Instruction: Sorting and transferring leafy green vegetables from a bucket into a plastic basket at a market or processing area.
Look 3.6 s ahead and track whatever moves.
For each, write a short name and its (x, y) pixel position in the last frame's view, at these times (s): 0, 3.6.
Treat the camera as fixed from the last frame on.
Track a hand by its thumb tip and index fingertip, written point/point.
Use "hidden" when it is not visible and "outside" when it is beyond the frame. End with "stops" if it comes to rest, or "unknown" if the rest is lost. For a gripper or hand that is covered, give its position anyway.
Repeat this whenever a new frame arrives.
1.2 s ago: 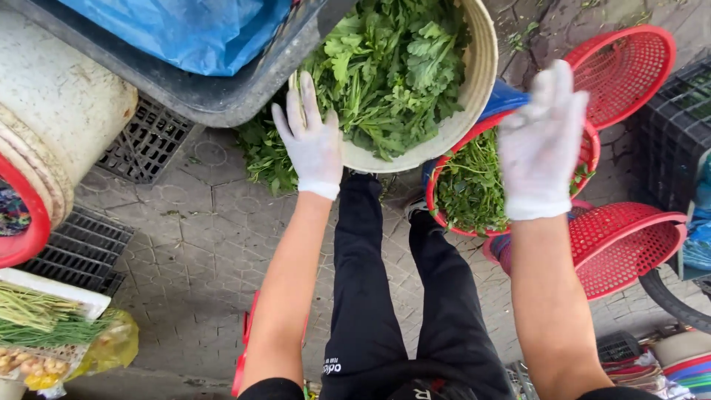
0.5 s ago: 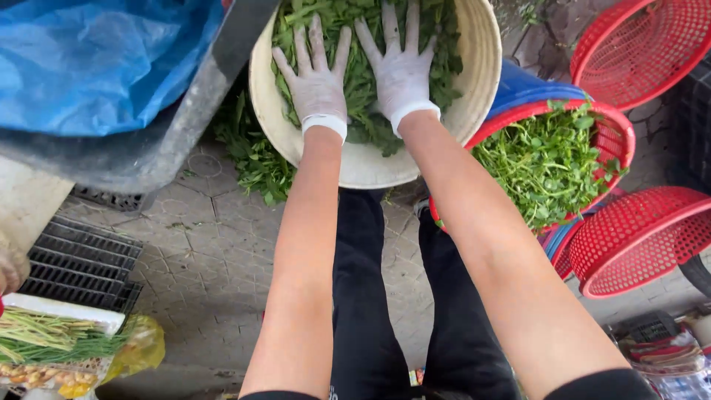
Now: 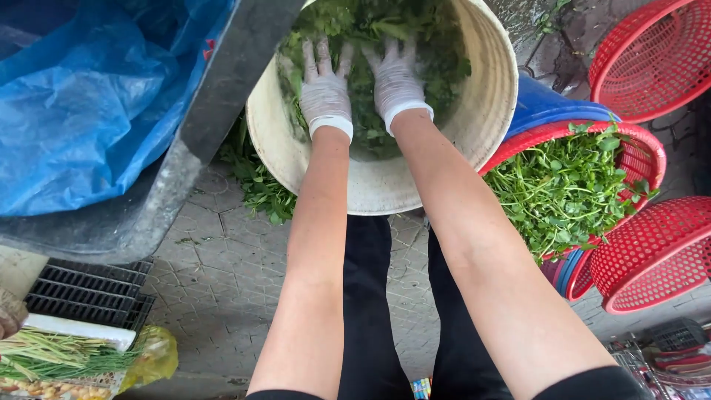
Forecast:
pile of jagged-leaf greens: (369, 69) (375, 102)
left hand: (310, 95)/(349, 50) outside
right hand: (396, 98)/(361, 49) outside

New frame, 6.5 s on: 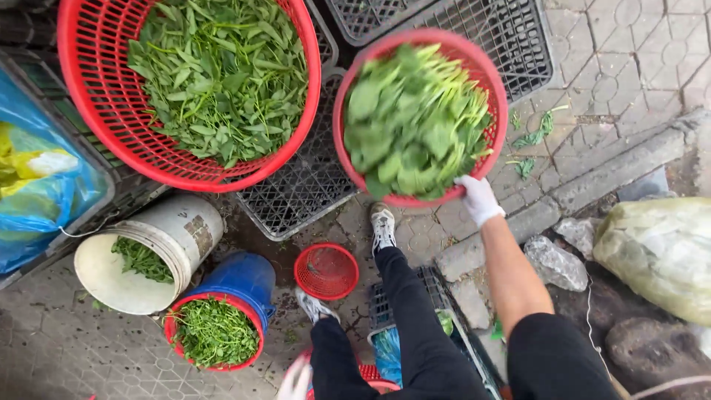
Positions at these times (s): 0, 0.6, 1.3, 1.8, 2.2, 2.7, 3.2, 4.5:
red plastic colander basket: (421, 118) (319, 208) (304, 206) stops
bunch of thick-stemmed leafy greens: (416, 120) (317, 209) (315, 205) (311, 210) (310, 215) (305, 209) (297, 207) (286, 216)
left hand: (313, 345)/(311, 337) (275, 246)/(271, 249) (284, 210)/(268, 222) (279, 212)/(282, 230) (294, 225)/(294, 227) (274, 223)/(263, 213) (309, 236)/(273, 226) (277, 265)/(252, 253)
right hand: (455, 180)/(458, 175) (376, 185)/(375, 171) (328, 190)/(338, 185) (333, 178)/(349, 176) (320, 220)/(331, 179) (308, 246)/(323, 197) (314, 228)/(333, 176) (328, 217)/(319, 203)

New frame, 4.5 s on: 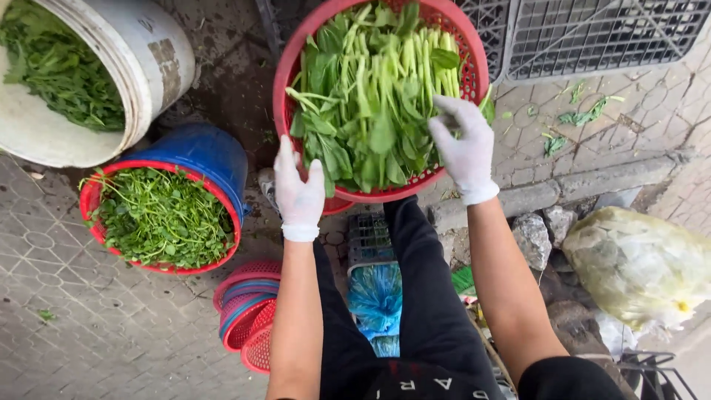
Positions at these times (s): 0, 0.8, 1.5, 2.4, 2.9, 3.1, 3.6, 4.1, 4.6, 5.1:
left hand: (318, 165)/(287, 138) (323, 157)/(295, 127) (332, 156)/(302, 132) (424, 173)/(413, 140) (367, 127)/(368, 119) (373, 99)/(380, 88) (356, 109)/(353, 105) (352, 191)/(365, 187) (410, 121)/(392, 121) (387, 152)/(380, 161)
right hand: (430, 125)/(433, 100) (394, 138)/(405, 118) (424, 122)/(423, 114) (373, 101)/(385, 83) (475, 128)/(476, 132) (496, 184)/(505, 158) (386, 153)/(392, 138) (414, 149)/(422, 144) (428, 173)/(436, 171) (409, 176)/(413, 168)

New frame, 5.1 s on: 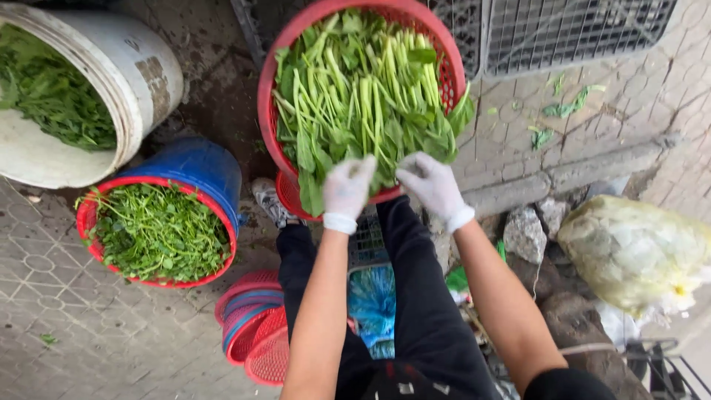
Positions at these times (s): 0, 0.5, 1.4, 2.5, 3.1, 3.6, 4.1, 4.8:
leafy green sprig: hidden hidden hidden hidden (425, 86) (420, 162) (493, 218) hidden
left hand: (371, 151)/(366, 161) (405, 149)/(381, 149) (394, 121)/(374, 95) (371, 238)/(362, 213) (345, 209)/(336, 190) (431, 182)/(415, 139) (305, 164)/(282, 146) (317, 149)/(297, 128)
right hand: (396, 174)/(399, 165) (441, 189)/(429, 178) (418, 157)/(416, 144) (374, 66)/(372, 61) (424, 96)/(414, 89) (443, 127)/(426, 124) (518, 231)/(527, 221) (330, 56)/(329, 45)

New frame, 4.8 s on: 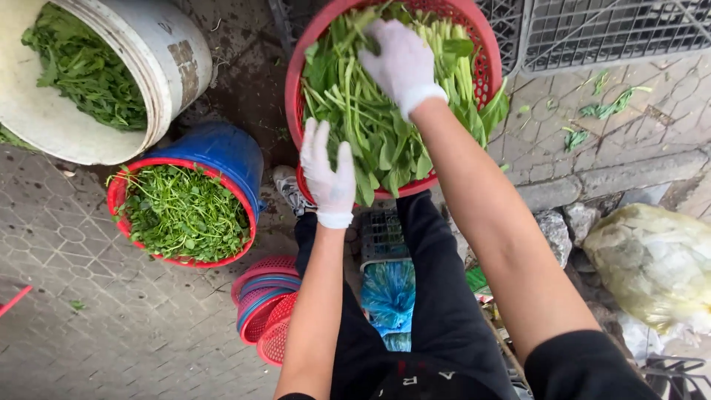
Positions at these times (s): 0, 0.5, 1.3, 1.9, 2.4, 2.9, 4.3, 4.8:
left hand: (345, 143)/(326, 120) (363, 92)/(369, 87) (383, 121)/(313, 103) (361, 133)/(316, 91) (351, 169)/(320, 140) (334, 163)/(324, 147) (349, 152)/(329, 129) (356, 157)/(330, 139)
right hand: (365, 47)/(364, 35) (454, 112)/(458, 104) (364, 68)/(365, 57) (486, 107)/(478, 96) (412, 85)/(410, 53) (495, 74)/(498, 72) (405, 97)/(405, 61) (390, 85)/(394, 87)

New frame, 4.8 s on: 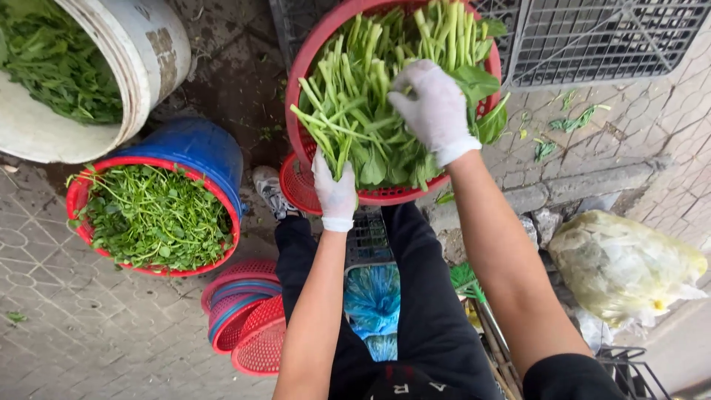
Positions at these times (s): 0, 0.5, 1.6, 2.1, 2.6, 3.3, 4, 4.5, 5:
red plastic colander basket: (394, 96) (394, 96) (394, 96) (394, 96) (394, 96) (396, 163) (325, 221) (156, 344) (124, 374)
bunch of thick-stemmed leafy greens: (391, 100) (392, 100) (413, 102) (403, 104) (392, 103) (396, 168) (324, 233) (156, 358) (120, 387)
left hand: (346, 164)/(319, 145) (407, 144)/(364, 103) (358, 98)/(352, 90) (381, 128)/(346, 85) (377, 186)/(356, 153) (319, 221)/(315, 204) (311, 344)/(292, 319) (295, 398)/outside outside
right hand: (388, 95)/(392, 97) (447, 97)/(431, 83) (409, 138)/(413, 117) (478, 121)/(488, 113) (425, 140)/(436, 105) (509, 154)/(520, 140) outside unknown

